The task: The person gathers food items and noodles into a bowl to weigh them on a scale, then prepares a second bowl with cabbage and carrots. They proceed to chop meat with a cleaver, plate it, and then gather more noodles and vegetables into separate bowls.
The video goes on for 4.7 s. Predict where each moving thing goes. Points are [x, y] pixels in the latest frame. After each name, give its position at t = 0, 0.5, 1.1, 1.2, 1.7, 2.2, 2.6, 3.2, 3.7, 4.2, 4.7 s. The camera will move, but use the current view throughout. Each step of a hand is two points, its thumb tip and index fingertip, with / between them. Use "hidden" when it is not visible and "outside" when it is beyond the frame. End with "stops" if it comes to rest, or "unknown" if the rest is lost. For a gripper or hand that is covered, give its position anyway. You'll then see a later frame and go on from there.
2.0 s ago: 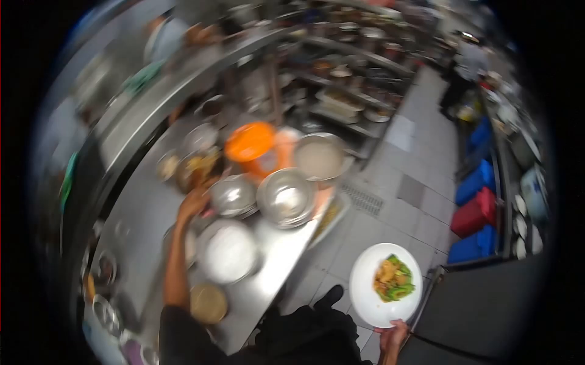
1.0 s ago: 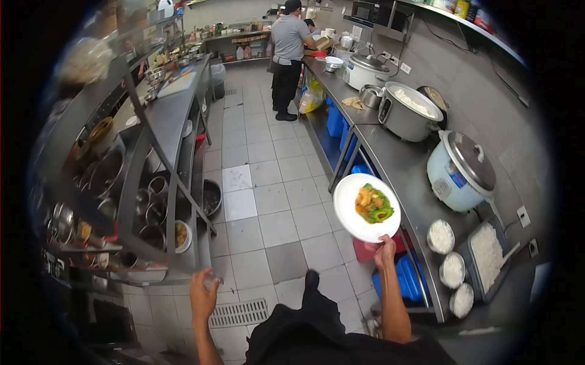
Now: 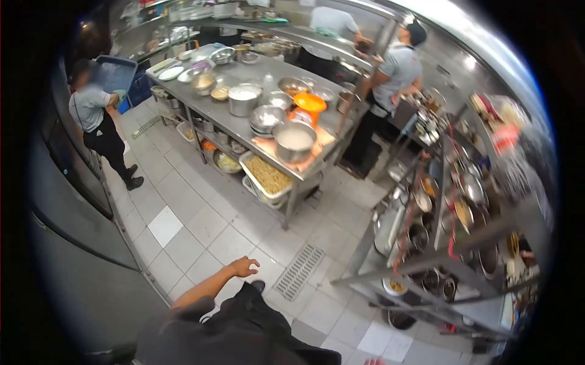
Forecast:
large steel mixing bowl: [293, 87] [293, 87] [293, 86] [294, 90] [299, 83] [271, 58] [235, 70] [230, 69] stops
small steel bowl: [268, 118] [268, 118] [268, 118] [268, 118] [268, 118] [275, 126] [267, 76] [251, 71] stops
metal tongs: hidden hidden [288, 69] [290, 73] [291, 65] [252, 56] [226, 53] [212, 40] stops
large piece of braised pork: hidden hidden [290, 85] [292, 88] [296, 80] [268, 52] [234, 66] [223, 57] [229, 64] [227, 60] [202, 53]
medium piece of braised pork: hidden hidden [286, 86] [286, 89] [288, 80] [260, 56] [226, 69] [217, 64] [219, 67] [220, 71] [225, 66]

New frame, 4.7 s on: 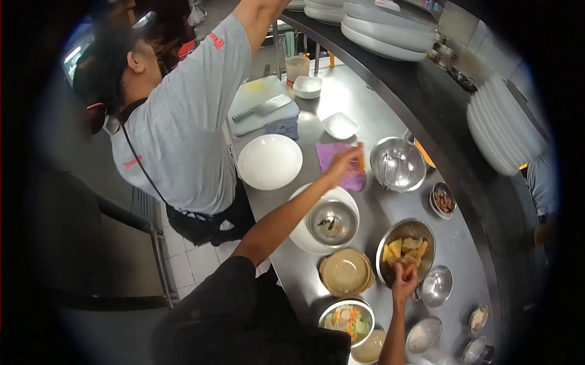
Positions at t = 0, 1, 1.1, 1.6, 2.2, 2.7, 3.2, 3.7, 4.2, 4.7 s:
large steel mixing bowl: [406, 253] [406, 253] [406, 253] [406, 252] [407, 252] [410, 265] [410, 265] [411, 256] [432, 238] [432, 238]
small steel bowl: [436, 287] [436, 287] [436, 287] [436, 287] [436, 287] [436, 287] [436, 287] [439, 283] [434, 287] [355, 269]
wire mesh strainer: hidden hidden hidden hidden [410, 251] [443, 269] [427, 261] [411, 254] [432, 236] [432, 236]
metal tongs: [442, 299] [442, 299] [442, 299] [442, 299] [442, 299] [454, 304] [468, 309] [416, 263] [431, 232] [431, 232]
large piece of braised pork: [360, 158] [268, 100] [267, 103] [262, 107] stops
medium piece of braised pork: [408, 269] [286, 112] [282, 110] [288, 104] stops
left hand: [359, 150]/[361, 151] [269, 100]/[260, 93] [266, 98]/[259, 92] [308, 127]/[304, 117] [402, 227]/[398, 217] [443, 241]/[443, 235] [462, 270]/[467, 267] [386, 243]/[385, 240] [377, 247]/[368, 246] [326, 274]/[329, 281]
right hand: [395, 266]/[404, 258] [283, 94]/[286, 102] [278, 92]/[284, 102] [334, 153]/[339, 148] [410, 302]/[429, 301] [435, 302]/[441, 301] [462, 311]/[468, 310] [433, 292]/[437, 294] [427, 302]/[428, 302] [381, 284]/[385, 282]

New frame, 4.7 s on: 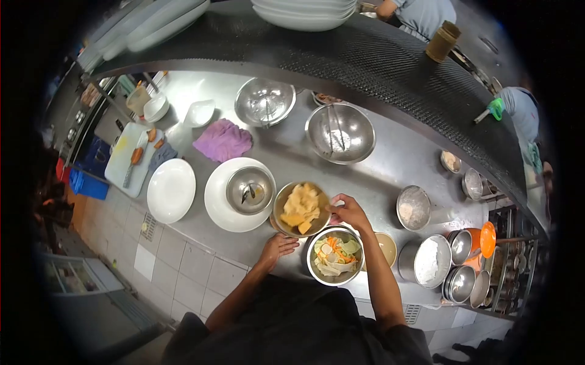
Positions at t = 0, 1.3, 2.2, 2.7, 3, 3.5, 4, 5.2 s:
large steel mixing bowl: [340, 133] [460, 187] hidden hidden hidden hidden hidden hidden
small steel bowl: [303, 209] [309, 111] stops
clear plastic noodle drawer: hidden hidden hidden [171, 207] [170, 226] stops
left hand: [283, 234]/[292, 236] [311, 150]/[310, 151] [151, 227]/[153, 229] [164, 212]/[173, 211] [158, 245]/[167, 244] [147, 237]/[149, 238] [146, 231]/[147, 231] [161, 229]/[162, 230]
right hand: [331, 203]/[335, 198] [450, 187]/[444, 184] [174, 262]/[174, 246] [175, 215]/[178, 204] [174, 219]/[174, 207] [180, 227]/[187, 230] [169, 220]/[174, 218] [174, 232]/[178, 227]

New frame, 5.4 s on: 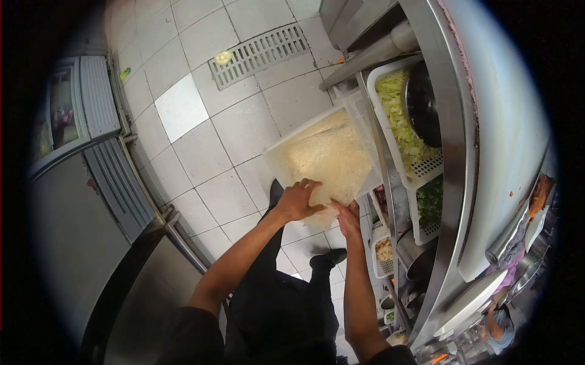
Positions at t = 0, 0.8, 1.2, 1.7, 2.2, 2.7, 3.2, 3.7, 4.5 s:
steel bowl of cabbage and carrots: hidden hidden hidden hidden [441, 340] [441, 340] [444, 339] [468, 334] [468, 334]
sheet of dried rice noodles: [327, 187] [330, 195] [339, 209] [337, 239] [370, 330] outside [421, 348] [438, 340] [438, 340]
left hand: [321, 206]/[319, 184] [338, 184]/[328, 163] [310, 153]/[306, 151] [325, 153]/[327, 147] [301, 142]/[297, 123] [370, 324]/[364, 318] [451, 332]/[452, 327] [450, 356]/[452, 350] [282, 157]/[284, 169]
right hand: [332, 203]/[337, 191] [334, 204]/[343, 197] [344, 223]/[353, 216] [343, 260]/[348, 250] [364, 345]/[359, 337] outside/[394, 364] [417, 351]/[415, 345] [426, 341]/[418, 338] [351, 148]/[376, 126]

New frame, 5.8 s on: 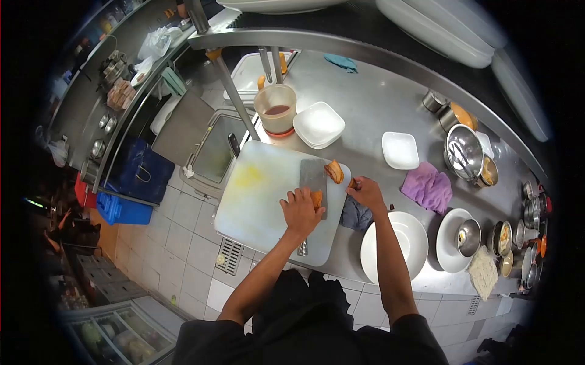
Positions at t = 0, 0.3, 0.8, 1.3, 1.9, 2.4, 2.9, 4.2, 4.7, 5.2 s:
large piece of braised pork: [315, 199] [306, 196] [259, 196] stops
medium piece of braised pork: [335, 171] [335, 171] [335, 171] [338, 177] [315, 187] [312, 204] [307, 204] [300, 199] [301, 200] [313, 201]
small piece of braised pork: [353, 184] [354, 184] [273, 171] stops
steel cleaver: [312, 190] [312, 190] [312, 190] [313, 204] [332, 234] [339, 225] [317, 213] [314, 193] [319, 188] [326, 212]
left hand: [320, 208]/[308, 192] [302, 202]/[295, 182] [247, 192]/[243, 174] [343, 175]/[342, 154] [309, 202]/[307, 188] [304, 213]/[308, 195] [301, 212]/[306, 195] [299, 206]/[302, 195] [299, 208]/[303, 191] [312, 206]/[314, 194]
right hand: [348, 190]/[355, 180] [347, 184]/[353, 183] [280, 183]/[289, 179] [299, 243]/[309, 225] [330, 266]/[338, 264] [330, 254]/[340, 251] [312, 245]/[318, 240] [308, 220]/[314, 218] [311, 210]/[319, 208] [322, 237]/[329, 235]

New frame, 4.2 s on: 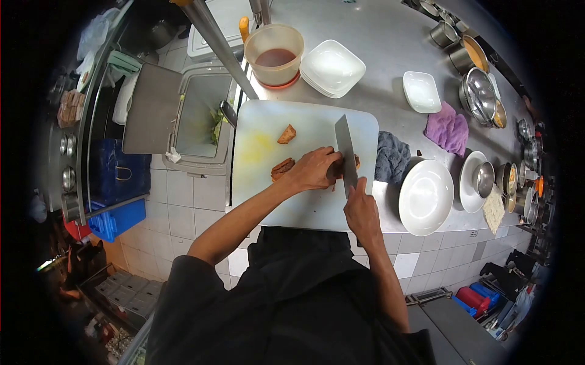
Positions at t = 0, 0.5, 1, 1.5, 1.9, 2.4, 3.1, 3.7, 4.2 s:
large piece of braised pork: [282, 169] [282, 169] [282, 169] [282, 169] [282, 169] [289, 174] [311, 178] [307, 183] [305, 185]
medium piece of braised pork: [336, 168] [337, 169] [349, 166] [350, 167] [354, 165] [345, 167] stops
steel cleaver: [346, 155] [352, 149] [367, 176] [358, 159] [385, 158] [344, 188] [357, 184] [329, 187] [316, 166]
left hand: [337, 177]/[338, 163] [337, 179]/[338, 157] [348, 172]/[349, 157] [351, 172]/[351, 157] [354, 179]/[355, 155] [287, 187]/[287, 164] [315, 195]/[310, 165] [303, 197]/[302, 173] [304, 197]/[304, 171]
right hand: [354, 193]/[359, 190] [358, 183]/[365, 179] [376, 213]/[383, 208] [365, 196]/[372, 190] [392, 197]/[397, 196] [355, 229]/[362, 225] [359, 228]/[365, 226] [338, 228]/[344, 226] [323, 207]/[330, 200]

